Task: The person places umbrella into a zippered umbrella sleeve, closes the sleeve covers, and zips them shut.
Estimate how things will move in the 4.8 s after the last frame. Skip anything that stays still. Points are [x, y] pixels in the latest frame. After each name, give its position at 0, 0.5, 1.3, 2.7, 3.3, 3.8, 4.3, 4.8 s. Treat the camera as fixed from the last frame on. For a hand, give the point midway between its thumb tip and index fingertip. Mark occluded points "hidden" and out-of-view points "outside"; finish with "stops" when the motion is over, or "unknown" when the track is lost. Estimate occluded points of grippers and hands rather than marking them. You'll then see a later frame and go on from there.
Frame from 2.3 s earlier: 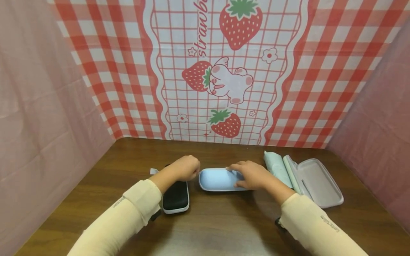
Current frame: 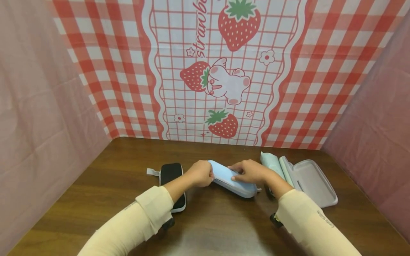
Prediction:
light blue zippered umbrella case: [231, 178] [230, 181] [227, 182] [224, 179] [219, 179] [219, 179] [227, 176] [232, 177]
left hand: [212, 178] [214, 177] [220, 184] [216, 190] [202, 183] [199, 185] [206, 192] [216, 193]
right hand: [233, 173] [232, 174] [230, 174] [229, 170] [224, 180] [222, 180] [226, 176] [228, 175]

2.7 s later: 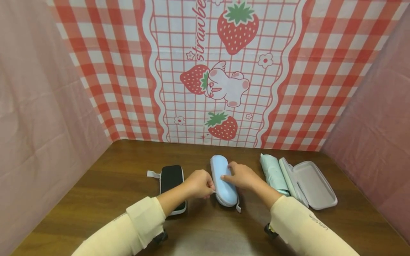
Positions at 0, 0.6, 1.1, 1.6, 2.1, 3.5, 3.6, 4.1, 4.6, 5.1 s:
light blue zippered umbrella case: [224, 181] [219, 181] [219, 181] [226, 177] [232, 179] [232, 179] [231, 179] [223, 181] [212, 182] [204, 181]
left hand: [216, 191] [203, 185] [199, 187] [206, 193] [216, 194] [217, 188] [216, 186] [222, 188] [219, 191] [214, 191]
right hand: [228, 171] [224, 182] [222, 181] [226, 177] [228, 176] [246, 178] [244, 179] [233, 182] [219, 186] [210, 187]

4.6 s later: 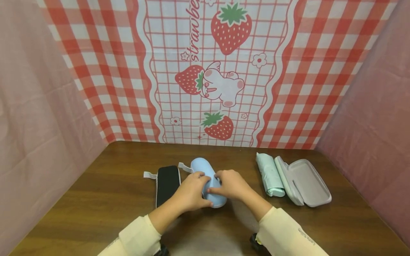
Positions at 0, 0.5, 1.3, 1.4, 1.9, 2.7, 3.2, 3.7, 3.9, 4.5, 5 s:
light blue zippered umbrella case: [208, 182] [200, 181] stops
mint green folded umbrella: [270, 174] [270, 174] [270, 174] [270, 174] [270, 174] [270, 174] [270, 174] [270, 175] [271, 174] [269, 175] [257, 176]
left hand: [215, 191] [210, 191] [225, 184] [229, 183] [244, 181] [263, 174] [269, 175] [273, 177] [273, 177] [269, 179] [256, 178]
right hand: [215, 186] [206, 187] [235, 181] [241, 181] [266, 176] [296, 173] [323, 174] [325, 179] [325, 180] [326, 183] [322, 184]

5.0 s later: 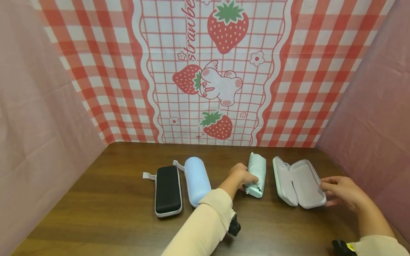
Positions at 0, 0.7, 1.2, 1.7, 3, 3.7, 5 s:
pale green zippered umbrella case with gray lining: [299, 183] [292, 182] [288, 182] [284, 183] [269, 182] [269, 182] [266, 181]
right hand: [322, 183] [314, 180] [309, 178] [303, 178] [287, 176] [287, 175] [278, 172]

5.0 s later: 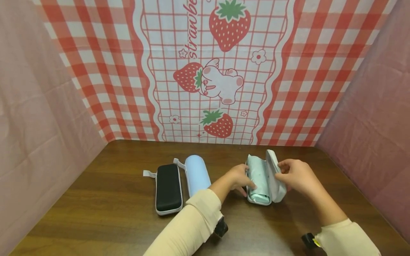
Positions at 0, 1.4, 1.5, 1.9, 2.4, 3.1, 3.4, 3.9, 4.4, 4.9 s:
pale green zippered umbrella case with gray lining: [267, 180] [265, 179] [265, 180] [265, 180] [262, 181] [263, 182] [261, 182] [258, 185] stops
left hand: [256, 177] [259, 189] [260, 188] [258, 182] [257, 180] [257, 180] [250, 176] [235, 169] [236, 173] [238, 172]
right hand: [279, 171] [271, 171] [270, 171] [268, 177] [261, 186] [269, 179] [266, 180] [265, 183] stops

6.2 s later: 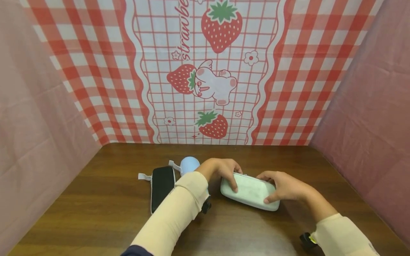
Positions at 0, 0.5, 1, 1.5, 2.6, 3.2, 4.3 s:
pale green zippered umbrella case with gray lining: [250, 191] [249, 189] [247, 182] [241, 177] [240, 174] [241, 173] [245, 189]
left hand: [243, 183] [242, 183] [242, 180] [239, 177] [233, 175] [232, 175] [239, 184]
right hand: [263, 189] [265, 183] [261, 175] [247, 171] [256, 170] [270, 166] [270, 173]

